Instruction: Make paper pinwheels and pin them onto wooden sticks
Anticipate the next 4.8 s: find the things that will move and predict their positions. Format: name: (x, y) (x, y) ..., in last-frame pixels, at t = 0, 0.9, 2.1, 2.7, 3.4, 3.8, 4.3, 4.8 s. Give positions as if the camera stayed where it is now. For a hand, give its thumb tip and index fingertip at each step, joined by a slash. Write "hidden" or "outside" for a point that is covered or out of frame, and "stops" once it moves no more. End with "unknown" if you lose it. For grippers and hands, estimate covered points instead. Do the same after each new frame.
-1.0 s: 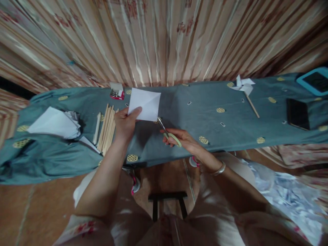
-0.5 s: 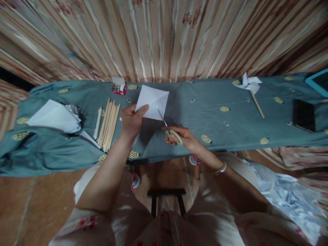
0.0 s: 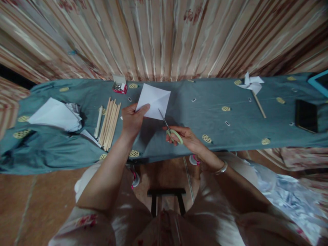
white creased paper square: (154, 101) (154, 102) (157, 105) (158, 105) (158, 105) (157, 106) (158, 106) (149, 100)
scissors with pale green handles: (169, 129) (168, 129) (169, 129) (169, 128) (169, 128) (169, 129) (170, 129) (177, 124)
left hand: (150, 104)/(149, 108) (150, 105)/(148, 109) (154, 108)/(153, 109) (155, 109)/(154, 110) (156, 109)/(154, 110) (155, 109)/(154, 110) (155, 109)/(153, 110) (146, 103)/(145, 105)
right hand: (169, 136)/(162, 130) (167, 138)/(162, 131) (167, 137)/(163, 131) (167, 136)/(163, 131) (167, 136)/(164, 131) (167, 136)/(164, 131) (167, 137)/(164, 132) (174, 129)/(172, 128)

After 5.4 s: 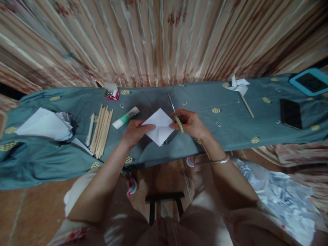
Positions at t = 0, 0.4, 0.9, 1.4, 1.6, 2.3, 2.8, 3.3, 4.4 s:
white creased paper square: (159, 126) (158, 110) (151, 113) (137, 107) (132, 104) (141, 108) stops
scissors with pale green handles: (175, 115) (177, 111) (166, 121) (161, 128) (157, 135) stops
left hand: (157, 126)/(154, 125) (153, 117)/(157, 118) (156, 122)/(155, 123) (145, 115)/(141, 115) (140, 112)/(136, 112) (148, 116)/(144, 118) (148, 117)/(145, 119) stops
right hand: (169, 128)/(171, 118) (166, 119)/(172, 113) (156, 124)/(160, 119) (152, 132)/(155, 131) (151, 143)/(152, 140) stops

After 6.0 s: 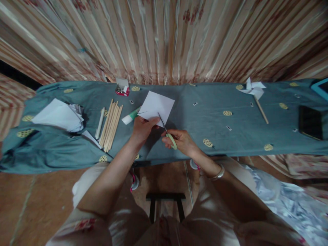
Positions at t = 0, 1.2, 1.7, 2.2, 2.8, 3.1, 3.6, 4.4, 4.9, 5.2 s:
white creased paper square: (156, 108) (157, 109) (156, 108) (147, 105) (144, 102) (165, 119) (172, 130) (177, 122) (178, 115) (178, 112)
scissors with pale green handles: (167, 132) (167, 132) (167, 132) (164, 135) (170, 133) (188, 114) (188, 110) (198, 105) (201, 102) (203, 99)
left hand: (162, 118)/(159, 116) (162, 118)/(159, 116) (160, 114)/(156, 114) (153, 110)/(150, 109) (149, 107)/(144, 105) (166, 123)/(162, 120) (172, 133)/(170, 127) (169, 130)/(167, 132) (164, 122)/(163, 127) (160, 119)/(160, 122)
right hand: (160, 141)/(163, 138) (160, 141)/(162, 138) (159, 142)/(162, 139) (159, 147)/(161, 141) (164, 140)/(166, 139) (180, 116)/(179, 119) (176, 118)/(181, 113) (184, 110)/(190, 107) (188, 104)/(194, 104) (191, 101)/(196, 102)

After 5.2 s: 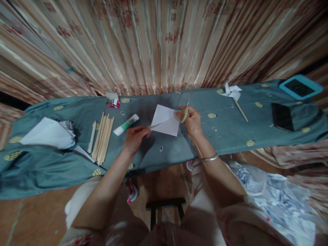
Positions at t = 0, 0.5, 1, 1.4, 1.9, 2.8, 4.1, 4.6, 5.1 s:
white creased paper square: (166, 120) (158, 118) (144, 120) (136, 116) (140, 117) (140, 117) (141, 119) stops
scissors with pale green handles: (186, 107) (179, 108) (169, 115) (158, 141) stops
left hand: (149, 129)/(150, 132) (160, 130)/(161, 129) (140, 120)/(141, 119) (131, 117)/(136, 117) (136, 118)/(139, 117) (135, 118)/(137, 119) (137, 119)/(139, 120) stops
right hand: (175, 110)/(181, 109) (167, 110)/(174, 109) (161, 115)/(163, 118) (155, 145)/(154, 146) (154, 148)/(154, 148) (152, 149)/(153, 148) stops

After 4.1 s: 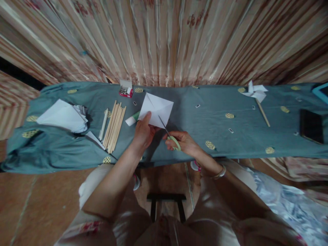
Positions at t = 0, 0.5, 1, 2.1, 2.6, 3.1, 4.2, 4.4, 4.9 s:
white creased paper square: (156, 110) (157, 110) (157, 110) (157, 111) (150, 107) (145, 105) (170, 122) (172, 121) (175, 112)
scissors with pale green handles: (170, 135) (170, 135) (170, 135) (169, 135) (169, 136) (172, 136) (191, 115) (193, 114) (197, 111)
left hand: (152, 110)/(154, 111) (152, 111)/(154, 111) (153, 111)/(155, 112) (154, 110)/(156, 112) (146, 108)/(147, 108) (141, 106)/(141, 101) (166, 118)/(163, 121) (160, 115)/(158, 119) (160, 116)/(160, 116)
right hand: (164, 143)/(164, 141) (163, 143)/(165, 141) (163, 143)/(164, 141) (163, 143)/(164, 141) (164, 145)/(165, 143) (168, 144)/(168, 143) (180, 124)/(184, 119) (182, 123)/(186, 118) (186, 115)/(190, 113)

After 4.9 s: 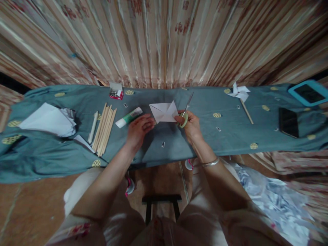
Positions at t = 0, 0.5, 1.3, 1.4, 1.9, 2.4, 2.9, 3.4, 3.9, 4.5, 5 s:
white creased paper square: (165, 113) (153, 112) (138, 104) (138, 104) (140, 107) (142, 107) (142, 108) (141, 107) (145, 109) stops
scissors with pale green handles: (185, 111) (171, 115) (158, 130) stops
left hand: (149, 117)/(150, 117) (160, 121)/(159, 123) (143, 116)/(142, 120) (142, 115)/(141, 121) (145, 117)/(143, 124) (147, 118)/(144, 123) (146, 118)/(145, 121) (146, 118)/(145, 119) (149, 119)/(146, 122) stops
right hand: (174, 116)/(179, 114) (160, 117)/(165, 115) (150, 136)/(152, 135) (150, 139)/(152, 138) (149, 143)/(152, 142) (150, 142)/(152, 141) (150, 142)/(153, 142) (150, 143)/(152, 142) (150, 141)/(153, 140) stops

